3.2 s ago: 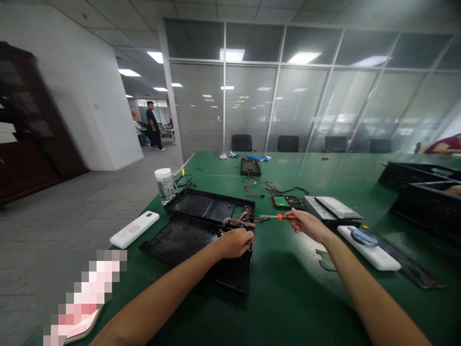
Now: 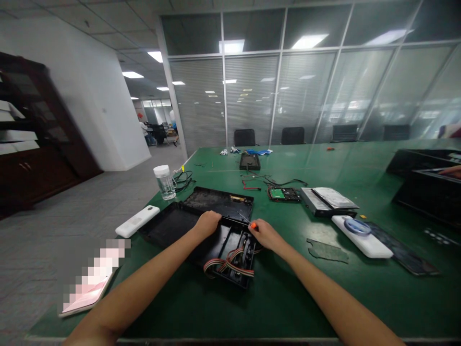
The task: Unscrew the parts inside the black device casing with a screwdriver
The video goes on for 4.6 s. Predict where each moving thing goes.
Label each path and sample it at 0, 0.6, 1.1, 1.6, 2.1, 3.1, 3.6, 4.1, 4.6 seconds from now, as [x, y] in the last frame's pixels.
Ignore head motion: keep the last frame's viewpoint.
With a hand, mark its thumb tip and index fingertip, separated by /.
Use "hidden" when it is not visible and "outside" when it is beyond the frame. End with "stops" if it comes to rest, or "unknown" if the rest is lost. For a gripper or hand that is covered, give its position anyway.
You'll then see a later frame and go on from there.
orange and black screwdriver: [253, 225] [252, 224] [268, 210] [271, 206] [263, 218] [246, 216] [246, 215] [249, 219] [306, 207]
left hand: [216, 221]/[218, 223] [221, 221]/[223, 222] [243, 229]/[246, 230] [242, 231]/[245, 234] [242, 231]/[245, 232] [241, 231]/[242, 235] [240, 231]/[241, 235] [240, 232]/[242, 235] [225, 225]/[226, 227]
right hand: [250, 228]/[250, 232] [250, 227]/[248, 228] [259, 212]/[261, 216] [269, 212]/[275, 211] [276, 203]/[274, 210] [244, 200]/[253, 206] [243, 201]/[255, 206] [248, 210]/[260, 217] [290, 211]/[296, 213]

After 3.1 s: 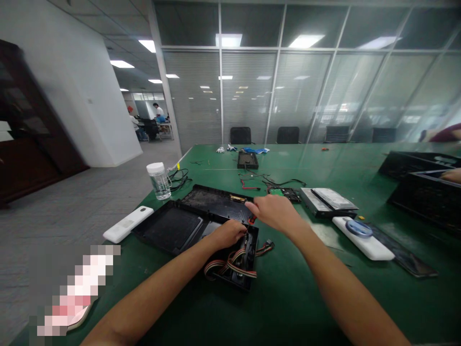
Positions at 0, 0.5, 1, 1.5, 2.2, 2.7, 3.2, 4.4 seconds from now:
orange and black screwdriver: [252, 220] [252, 219] [256, 223] [315, 210] [255, 313] [264, 288] hidden [279, 218]
black device casing with ribbon cables: [200, 238] [200, 238] [200, 238] [200, 238] [208, 250] [212, 244] hidden [208, 202]
black casing cover with gold connector: [218, 203] [218, 203] [218, 203] [218, 203] [217, 205] [217, 198] [205, 242] [192, 246]
left hand: [244, 235]/[245, 239] [244, 235]/[244, 239] [243, 236]/[245, 238] [227, 229]/[228, 230] [224, 213]/[225, 208] [228, 217]/[229, 214] [207, 273]/[204, 274] [237, 242]/[239, 245]
right hand: [251, 203]/[260, 209] [249, 204]/[261, 209] [256, 213]/[267, 221] [298, 215]/[303, 217] [262, 321]/[255, 301] [266, 296]/[265, 287] unknown

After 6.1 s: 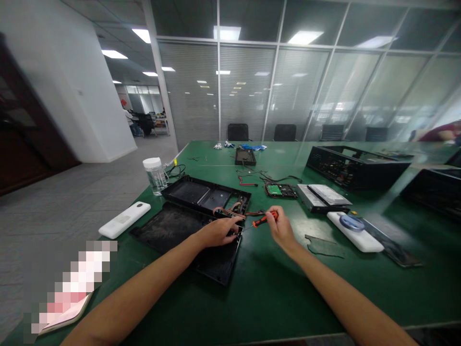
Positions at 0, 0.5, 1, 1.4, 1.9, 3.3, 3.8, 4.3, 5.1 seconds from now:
orange and black screwdriver: [259, 222] [244, 223] [242, 221] [241, 215] [249, 209] [238, 308] [253, 282] [254, 252] [254, 218]
black device casing with ribbon cables: [206, 198] [206, 198] [206, 198] [206, 198] [206, 198] [206, 196] [208, 192] [202, 242] [193, 235]
black casing cover with gold connector: [189, 241] [189, 241] [189, 241] [189, 241] [189, 241] [202, 252] [210, 242] [214, 201] [213, 199]
left hand: [235, 238]/[245, 221] [235, 238]/[244, 221] [235, 238]/[243, 223] [235, 238]/[241, 227] [235, 237]/[243, 225] [211, 214]/[219, 208] [214, 213]/[215, 211] [202, 277]/[202, 281] [211, 223]/[214, 219]
right hand: [267, 214]/[268, 214] [246, 213]/[253, 213] [238, 204]/[250, 209] [238, 204]/[248, 207] [252, 192]/[256, 198] [243, 315]/[247, 300] [260, 284]/[260, 277] [250, 226]/[243, 214] [252, 226]/[249, 222]

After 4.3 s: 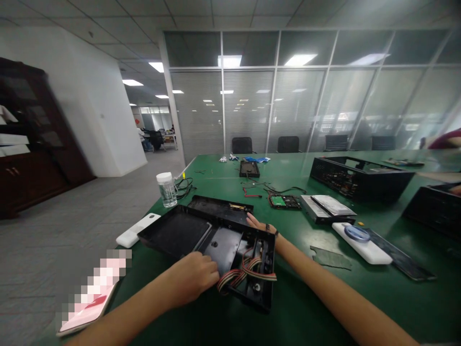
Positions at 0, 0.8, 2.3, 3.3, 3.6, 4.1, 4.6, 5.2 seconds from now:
orange and black screwdriver: [258, 261] [258, 228] [270, 228] [264, 231] [258, 231] [252, 222] [251, 225] [297, 208]
black device casing with ribbon cables: [210, 248] [201, 244] stops
left hand: [210, 281]/[211, 285] [217, 233]/[220, 229] [245, 242]/[248, 242] [244, 242]/[247, 242] [243, 242]/[248, 243] [243, 242]/[247, 243] [242, 242]/[247, 244] [240, 235]/[243, 235]
right hand: [255, 236]/[248, 224] [257, 236]/[254, 232] [283, 212]/[280, 220] [273, 221]/[272, 225] [260, 220]/[267, 225] [251, 210]/[257, 213] [249, 217]/[257, 217] [293, 215]/[293, 217]

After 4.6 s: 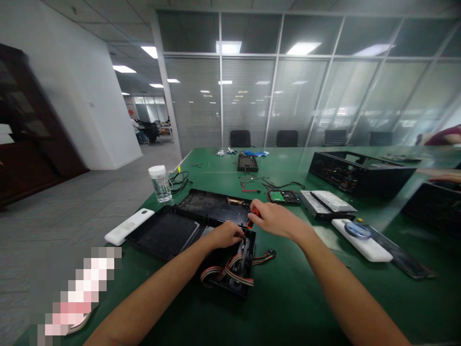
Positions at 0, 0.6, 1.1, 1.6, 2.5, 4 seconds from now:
orange and black screwdriver: [250, 223] [299, 204] [279, 247] outside hidden [273, 226]
black device casing with ribbon cables: [197, 243] [197, 243] [197, 243] [210, 262] [206, 203] [206, 204]
black casing cover with gold connector: [215, 207] [215, 207] [215, 207] [216, 209] [198, 243] [193, 248]
left hand: [239, 239]/[245, 241] [237, 233]/[241, 232] [223, 235]/[219, 235] [219, 227]/[220, 222] [204, 277]/[202, 279] [242, 243]/[240, 246]
right hand: [248, 214]/[256, 214] [294, 211]/[294, 214] [264, 242]/[263, 248] [270, 331]/[267, 318] [246, 228]/[237, 219] [273, 229]/[272, 230]

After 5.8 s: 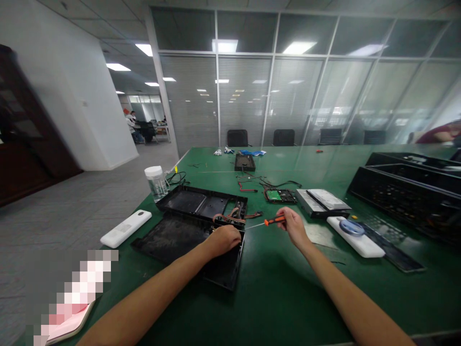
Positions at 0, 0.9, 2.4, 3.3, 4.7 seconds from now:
orange and black screwdriver: [267, 223] [266, 227] [250, 225] [247, 225] [262, 333]
black casing cover with gold connector: [190, 249] [190, 249] [190, 249] [190, 249] [211, 261]
left hand: [241, 243]/[241, 244] [239, 241]/[241, 242] [236, 243]/[244, 231] [237, 244]/[243, 236] [210, 221]/[212, 220]
right hand: [285, 209]/[278, 216] [281, 210]/[276, 220] [250, 210]/[254, 209] [244, 212]/[256, 219] [260, 314]/[259, 309]

